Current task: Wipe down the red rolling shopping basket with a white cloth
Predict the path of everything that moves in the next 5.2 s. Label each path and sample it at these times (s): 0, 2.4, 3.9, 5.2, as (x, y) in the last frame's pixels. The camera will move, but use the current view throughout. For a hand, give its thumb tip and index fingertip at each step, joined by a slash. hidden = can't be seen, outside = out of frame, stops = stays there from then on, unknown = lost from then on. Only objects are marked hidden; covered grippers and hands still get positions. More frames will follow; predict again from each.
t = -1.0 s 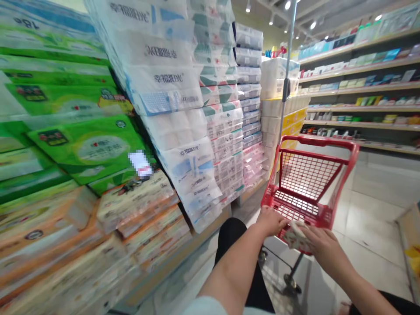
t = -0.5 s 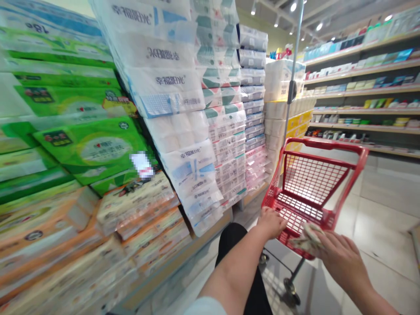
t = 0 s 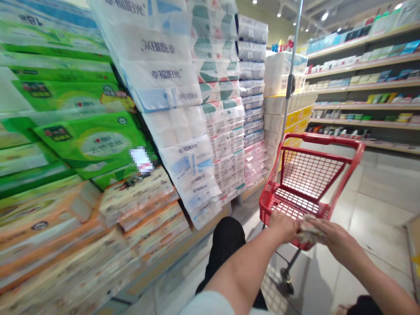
red rolling shopping basket: (303, 194) (288, 188) (293, 193) (296, 193)
white cloth: (308, 233) hidden (303, 240) (298, 235)
left hand: (301, 229)/(299, 226) (284, 211)/(279, 217) (293, 232)/(289, 234) (292, 224)/(291, 225)

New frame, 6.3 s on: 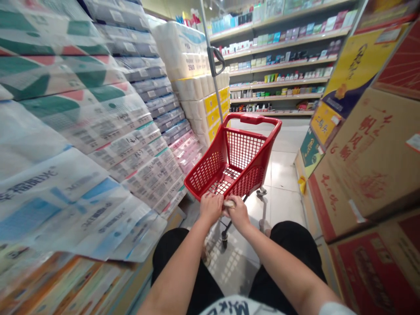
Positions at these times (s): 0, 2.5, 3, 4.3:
red rolling shopping basket: (229, 166) (221, 187) (226, 181) (225, 179)
white cloth: (228, 204) (221, 207) (229, 197) (231, 193)

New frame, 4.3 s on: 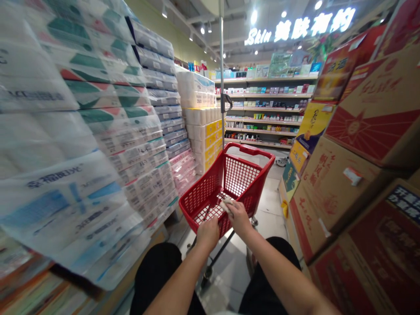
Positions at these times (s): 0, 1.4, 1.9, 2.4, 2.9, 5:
white cloth: (226, 206) (236, 196) (230, 202) (238, 194) (233, 198) (241, 193)
left hand: (215, 225)/(216, 222) (217, 224)/(215, 220) (219, 223)/(215, 222) (220, 216)/(222, 216) (219, 218)/(221, 218) unknown
right hand: (229, 215)/(220, 207) (238, 204)/(229, 197) (235, 207)/(227, 202) (239, 202)/(232, 194) (240, 202)/(231, 196) (248, 197)/(241, 194)

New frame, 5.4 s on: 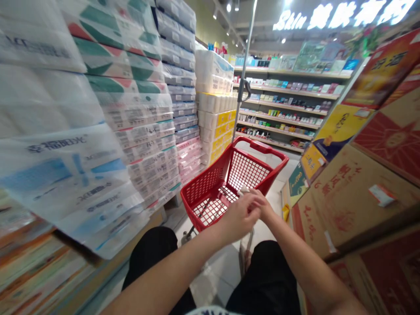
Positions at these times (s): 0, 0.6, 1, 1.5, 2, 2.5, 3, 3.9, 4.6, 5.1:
white cloth: (243, 192) (246, 184) (248, 183) (246, 191) (238, 196) (248, 189) (250, 190) (240, 197) (248, 193) (243, 195)
left hand: (266, 212)/(267, 207) (227, 202)/(228, 203) (227, 203)/(227, 204) (221, 209)/(222, 204) (208, 209)/(210, 207) (211, 205)/(211, 205) (213, 205)/(214, 203) (196, 205)/(199, 204) (213, 201)/(212, 204) (213, 201)/(213, 204)
right hand: (252, 197)/(245, 191) (253, 189)/(245, 182) (253, 189)/(245, 184) (250, 199)/(244, 191) (244, 203)/(237, 195) (254, 195)/(246, 188) (255, 196)/(248, 189) (245, 204)/(240, 194) (251, 201)/(247, 190) (247, 204)/(242, 193)

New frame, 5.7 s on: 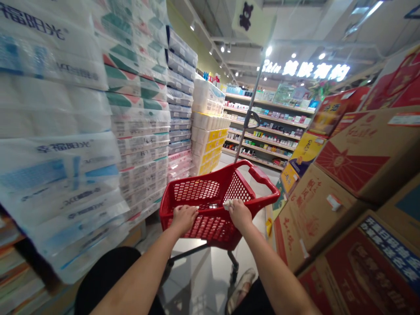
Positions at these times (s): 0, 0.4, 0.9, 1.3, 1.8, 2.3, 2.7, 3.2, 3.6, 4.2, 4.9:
white cloth: (228, 205) (217, 209) (230, 207) (226, 210) (224, 208) (219, 212) (224, 208) (232, 204) (236, 205) (236, 205) (222, 207)
left hand: (197, 211)/(197, 214) (199, 213)/(198, 215) (196, 221)/(200, 211) (189, 224)/(198, 211) (189, 226)/(198, 211) (189, 227)/(198, 211) (189, 227)/(198, 212) (189, 226)/(197, 211) (189, 226)/(198, 212) (189, 227)/(198, 211) (201, 220)/(196, 209)
right hand: (231, 206)/(231, 205) (224, 214)/(218, 207) (233, 211)/(228, 205) (229, 210)/(224, 209) (231, 210)/(226, 205) (229, 213)/(222, 207) (230, 212)/(225, 206) (240, 208)/(234, 202) (242, 209)/(236, 202) (242, 209)/(236, 201) (225, 211)/(221, 204)

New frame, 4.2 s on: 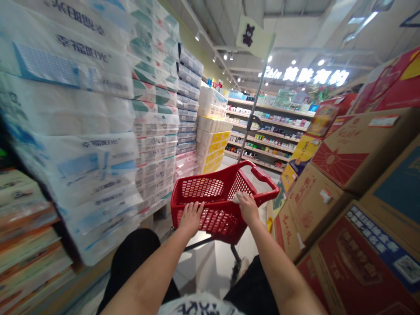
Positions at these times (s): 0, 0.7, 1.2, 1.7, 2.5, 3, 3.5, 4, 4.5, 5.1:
white cloth: (237, 198) (225, 199) (217, 202) (223, 201) (216, 203) (218, 204) (233, 200) (221, 202) (239, 198) (238, 198)
left hand: (196, 215)/(203, 203) (205, 210)/(201, 201) (205, 212)/(201, 201) stops
right hand: (242, 201)/(237, 194) (227, 202)/(223, 196) (223, 205)/(217, 200) (228, 205)/(222, 199) (224, 207)/(218, 200) (226, 207)/(219, 200) (236, 204)/(231, 197) (230, 206)/(224, 199) (242, 201)/(238, 194) (239, 201)/(236, 195)

